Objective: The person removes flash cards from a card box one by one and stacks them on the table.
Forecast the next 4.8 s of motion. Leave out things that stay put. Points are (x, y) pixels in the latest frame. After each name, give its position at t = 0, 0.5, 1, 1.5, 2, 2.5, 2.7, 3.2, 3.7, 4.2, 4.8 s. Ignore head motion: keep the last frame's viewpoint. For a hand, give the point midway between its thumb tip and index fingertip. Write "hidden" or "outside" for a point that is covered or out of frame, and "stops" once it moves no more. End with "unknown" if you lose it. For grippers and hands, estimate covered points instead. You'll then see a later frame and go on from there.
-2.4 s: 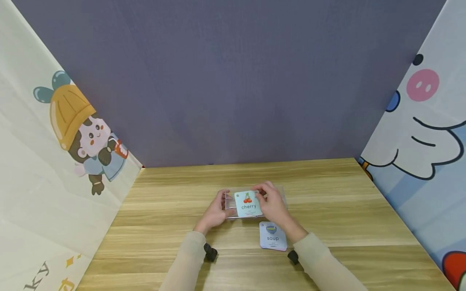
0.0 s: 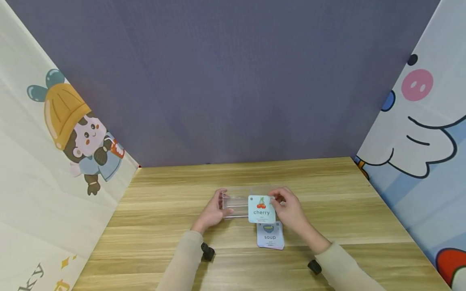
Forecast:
light blue cherry flash card: (261, 209) (263, 215) (265, 220) (267, 224) (269, 227) (271, 231) stops
right hand: (273, 201) (274, 206) (276, 210) (277, 214) (280, 217) (280, 221) (281, 223) (282, 224) (281, 225) (280, 226) (283, 219)

